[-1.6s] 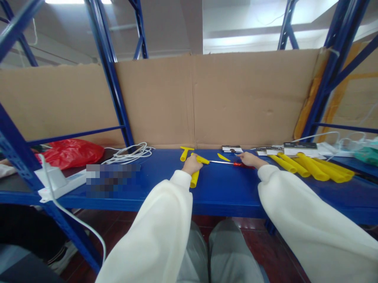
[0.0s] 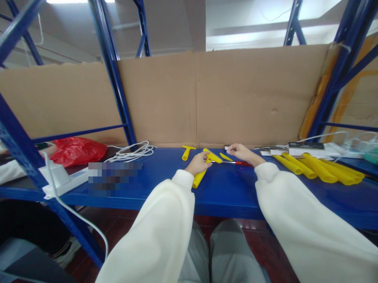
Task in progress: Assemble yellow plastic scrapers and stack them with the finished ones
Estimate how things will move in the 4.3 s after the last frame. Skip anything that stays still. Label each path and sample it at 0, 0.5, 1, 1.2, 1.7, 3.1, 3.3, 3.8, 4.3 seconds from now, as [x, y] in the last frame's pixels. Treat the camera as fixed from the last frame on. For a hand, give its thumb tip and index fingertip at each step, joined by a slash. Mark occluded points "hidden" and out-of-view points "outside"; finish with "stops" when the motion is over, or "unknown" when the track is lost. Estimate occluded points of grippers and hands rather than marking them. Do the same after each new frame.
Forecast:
left hand: [211, 164]/[210, 153] [214, 164]/[213, 152] [214, 164]/[214, 153] [215, 165]/[215, 153] [216, 165]/[215, 154] [209, 153]/[204, 144] [209, 154]/[206, 147] [214, 158]/[212, 149] [215, 160]/[213, 151]
right hand: [228, 152]/[227, 155] [222, 157]/[220, 159] [221, 158]/[221, 159] [221, 159]/[222, 160] [220, 159]/[222, 155] [245, 155]/[240, 154] [243, 156]/[237, 155] [242, 155]/[238, 156] [241, 157]/[241, 159]

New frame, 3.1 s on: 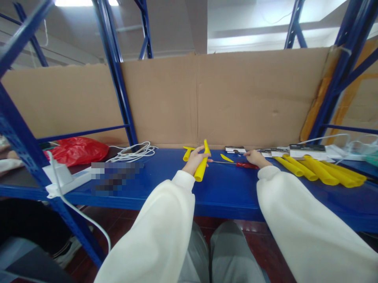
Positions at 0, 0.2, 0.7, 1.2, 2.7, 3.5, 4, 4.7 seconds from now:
left hand: [209, 155]/[205, 146] [210, 155]/[207, 148] [214, 159]/[212, 151] [215, 161]/[214, 153] [217, 162]/[220, 153] [217, 162]/[221, 152] [218, 161]/[221, 151] [216, 157]/[216, 147]
right hand: [246, 157]/[241, 156] [243, 158]/[238, 157] [243, 157]/[238, 158] [241, 159]/[242, 161] [219, 152]/[223, 155] [220, 151]/[224, 155] [220, 150]/[223, 151] [223, 143]/[224, 147]

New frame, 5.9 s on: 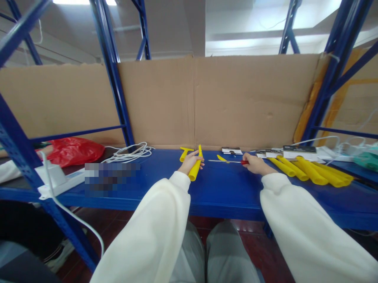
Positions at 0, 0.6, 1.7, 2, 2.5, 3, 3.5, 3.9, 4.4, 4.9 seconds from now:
red-handled screwdriver: [240, 162] [240, 158] [240, 159] [240, 159] [240, 159] [239, 162] [238, 162] [238, 161] [237, 162] [238, 172]
right hand: [244, 164]/[243, 162] [243, 161]/[242, 158] [243, 161]/[243, 158] [243, 161]/[243, 158] [242, 161]/[243, 159] [238, 166]/[242, 163] [237, 166]/[242, 165] [236, 165]/[241, 167] [237, 167]/[242, 162] [232, 162]/[236, 168]

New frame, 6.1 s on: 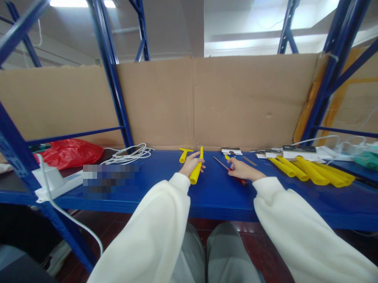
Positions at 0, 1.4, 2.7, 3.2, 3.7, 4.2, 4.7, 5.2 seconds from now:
red-handled screwdriver: [231, 171] [241, 157] [241, 157] [240, 159] [235, 163] [237, 156] [237, 158] [238, 154]
right hand: [227, 172]/[225, 165] [243, 158]/[241, 158] [244, 159]/[243, 158] [243, 160]/[241, 161] [239, 168]/[244, 163] [242, 153]/[247, 156] [241, 151]/[250, 158] [244, 148]/[249, 155]

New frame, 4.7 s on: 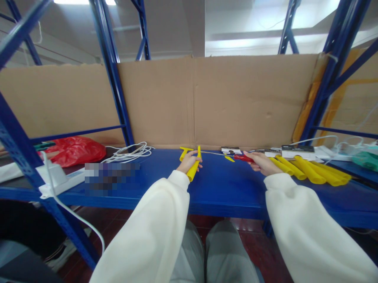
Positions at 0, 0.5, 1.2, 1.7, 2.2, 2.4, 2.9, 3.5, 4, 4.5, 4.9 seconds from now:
right hand: [240, 150]/[249, 157] [243, 148]/[247, 155] [245, 144]/[249, 152] [247, 142]/[251, 149] [248, 142]/[253, 147] [249, 141]/[253, 150] [250, 143]/[251, 146] [253, 139]/[254, 149] [251, 140]/[249, 150] [247, 146]/[248, 151] [244, 148]/[244, 152]

